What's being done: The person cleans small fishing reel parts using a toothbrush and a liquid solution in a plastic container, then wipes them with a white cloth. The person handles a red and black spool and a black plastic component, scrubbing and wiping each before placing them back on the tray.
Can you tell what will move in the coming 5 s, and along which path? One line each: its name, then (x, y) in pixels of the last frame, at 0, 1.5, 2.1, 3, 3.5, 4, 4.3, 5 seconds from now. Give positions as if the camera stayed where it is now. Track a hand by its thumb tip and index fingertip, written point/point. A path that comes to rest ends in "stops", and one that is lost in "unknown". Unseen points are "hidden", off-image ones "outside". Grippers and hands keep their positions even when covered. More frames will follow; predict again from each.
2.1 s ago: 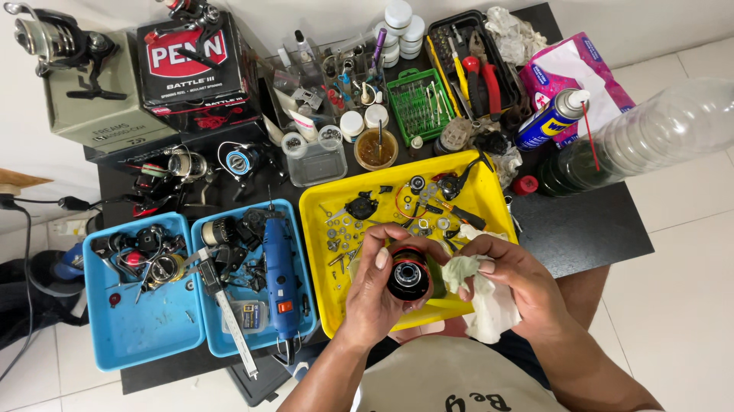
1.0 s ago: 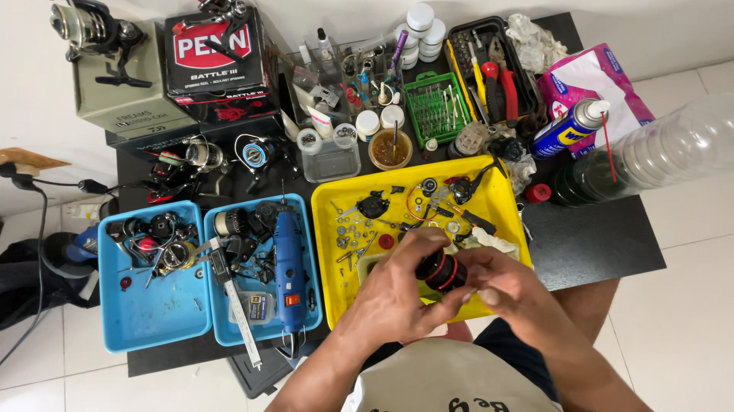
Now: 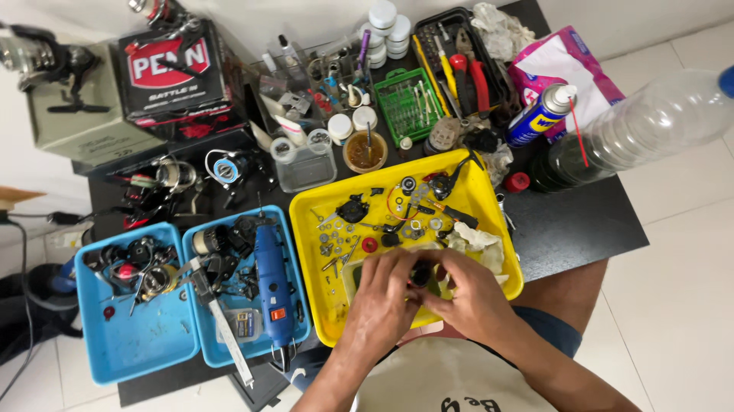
red and black spool: (422, 274) (462, 189) stops
black plastic reel component: (352, 209) (352, 209) (352, 209) (348, 214) (381, 269) (347, 298) (351, 305) (371, 296)
yellow-green toothbrush: hidden (425, 303) (425, 303) (425, 303) (425, 303) (403, 301) (408, 286) (431, 280)
left hand: (405, 294)/(412, 253) (386, 279)/(373, 254) (356, 275)/(346, 261) (336, 271)/(323, 258) (395, 289)/(366, 247) (358, 306)/(335, 278) (358, 310)/(339, 283) (373, 309)/(367, 277)
right hand: (422, 292)/(420, 257) (476, 178)/(462, 159) (482, 163)/(469, 158) (373, 218)/(364, 208) (390, 262)/(379, 250) (409, 312)/(408, 296) (423, 298)/(417, 289) (450, 285)/(446, 281)

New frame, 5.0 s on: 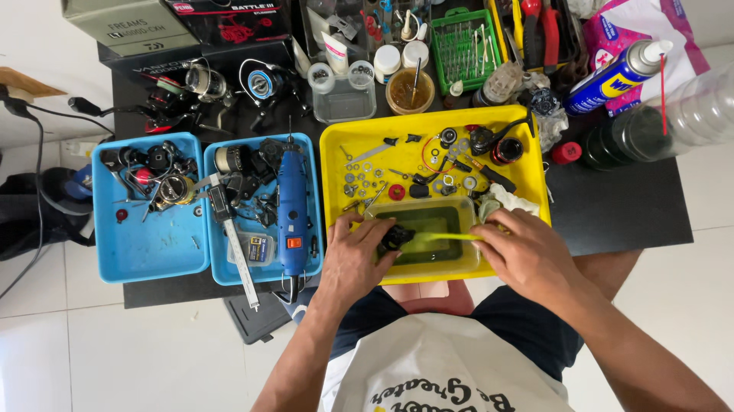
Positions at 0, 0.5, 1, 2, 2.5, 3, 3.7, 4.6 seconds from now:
black plastic reel component: (396, 238) (396, 238) (402, 238) (401, 240) (400, 232) (402, 191) (428, 178) (395, 208)
yellow-green toothbrush: (456, 237) (448, 238) (454, 237) (461, 234) (462, 241) (446, 256) (408, 281) (478, 254)
clear plastic container: (424, 237) (424, 237) (424, 237) (424, 237) (423, 234) (417, 228) (416, 226) (410, 222)
left hand: (392, 256)/(393, 221) (397, 254)/(396, 220) (401, 259)/(397, 224) (394, 258)/(399, 224) (399, 250)/(397, 214) (399, 206)/(406, 172) (428, 196)/(439, 168) (391, 227)/(400, 186)
right hand: (480, 242)/(475, 239) (470, 243)/(467, 240) (477, 243)/(473, 237) (480, 247)/(475, 237) (470, 254)/(465, 247) (450, 266)/(441, 258) (424, 279)/(410, 266) (491, 273)/(481, 267)

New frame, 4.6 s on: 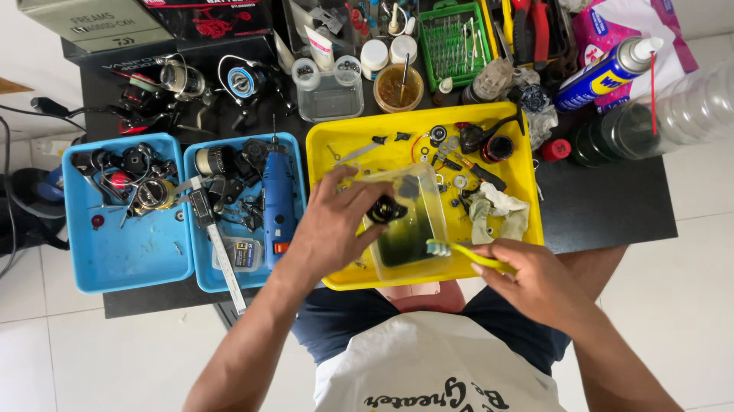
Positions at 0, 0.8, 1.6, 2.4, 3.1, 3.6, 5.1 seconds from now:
black plastic reel component: (385, 211) (413, 251) (398, 243) (389, 246) (381, 247) (382, 245) (382, 252)
yellow-green toothbrush: (470, 254) (456, 245) (459, 240) (442, 248) (446, 246) (443, 244) (443, 237)
left hand: (381, 229)/(390, 187) (401, 262)/(400, 243) (393, 263)/(401, 226) (391, 263)/(391, 227) (381, 265)/(378, 228) (383, 263)/(380, 226) (382, 274)/(375, 239)
right hand: (483, 274)/(473, 268) (481, 273)/(465, 252) (481, 252)/(470, 238) (459, 254)/(449, 245) (466, 256)/(457, 247) (459, 250)/(450, 243) (468, 245)/(459, 237)

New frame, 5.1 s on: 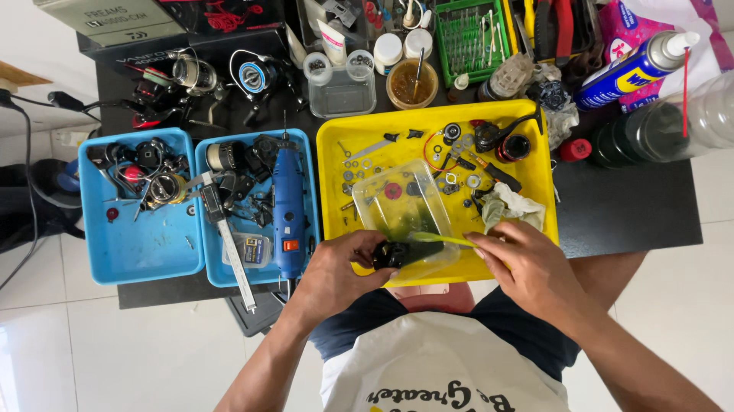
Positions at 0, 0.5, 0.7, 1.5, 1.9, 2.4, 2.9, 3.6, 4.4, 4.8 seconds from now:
black plastic reel component: (391, 254) (396, 254) (394, 253) (398, 255) (397, 254) (396, 257) (395, 258) (389, 254) (398, 255) (415, 261)
yellow-green toothbrush: (454, 240) (439, 252) (457, 242) (461, 251) (459, 251) (458, 252) (458, 249) (462, 245) (469, 234) (466, 254)
left hand: (391, 277)/(384, 241) (396, 275)/(389, 235) (393, 273)/(387, 234) (398, 278)/(391, 240) (400, 276)/(389, 238) (400, 278)/(391, 239) (399, 279)/(392, 237) (391, 273)/(381, 232) (395, 280)/(388, 236) (422, 287)/(406, 242)
right hand: (480, 249)/(470, 241) (474, 264)/(465, 264) (487, 258)/(471, 248) (482, 261)/(467, 247) (480, 258)/(466, 246) (483, 257)/(469, 250) (477, 256)/(462, 247) (478, 253)/(466, 240) (489, 247)/(476, 233) (446, 257)/(436, 258)

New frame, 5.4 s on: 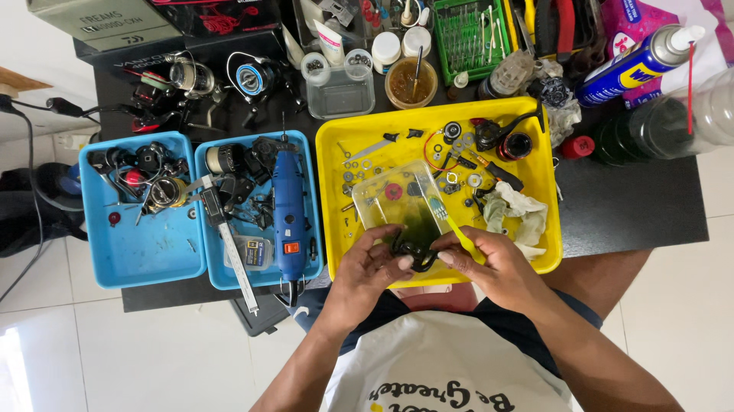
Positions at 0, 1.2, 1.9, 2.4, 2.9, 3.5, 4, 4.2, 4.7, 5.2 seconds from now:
black plastic reel component: (414, 254) (417, 250) (416, 254) (417, 257) (398, 253) stops
yellow-green toothbrush: (460, 235) (483, 230) (439, 244) (445, 232) (457, 244) (451, 248) (451, 248) (460, 243) (458, 251) (457, 252)
left hand: (411, 263)/(401, 228) (412, 272)/(411, 245) (416, 263)/(401, 223) (416, 270)/(422, 235) (402, 267)/(398, 236) (402, 266)/(394, 234) (405, 264)/(394, 232) (397, 264)/(388, 233) stops
right hand: (444, 254)/(434, 248) (473, 246)/(468, 236) (438, 255)/(433, 250) (435, 254)/(434, 261) (475, 250)/(470, 246) (468, 254)/(465, 252) (466, 256)/(460, 249) (473, 251)/(474, 245) (470, 257)/(467, 253) (469, 258)/(468, 256)

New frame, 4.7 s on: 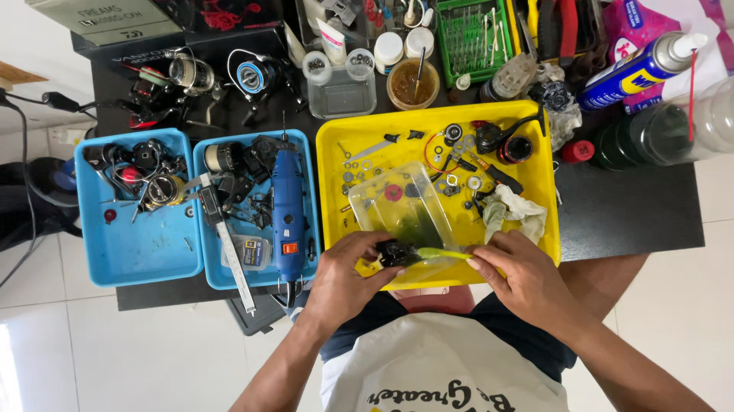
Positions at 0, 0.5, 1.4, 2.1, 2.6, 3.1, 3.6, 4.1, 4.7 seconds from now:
black plastic reel component: (396, 253) (396, 253) (399, 252) (390, 251) (423, 241) (409, 244) (399, 249) stops
yellow-green toothbrush: (459, 255) (458, 256) (459, 254) (462, 248) (476, 235) (474, 243) (454, 251) stops
left hand: (397, 271)/(389, 238) (399, 270)/(390, 236) (403, 270)/(395, 237) (395, 262)/(389, 235) (413, 268)/(414, 246) (402, 262)/(410, 224) (404, 262)/(402, 231) stops
right hand: (471, 261)/(468, 257) (470, 262)/(468, 261) (467, 260)/(469, 259) (478, 256)/(476, 248) (492, 246)/(488, 236) (488, 254)/(485, 245) (467, 255)/(465, 249) (470, 254)/(468, 250) (464, 255)/(464, 252)

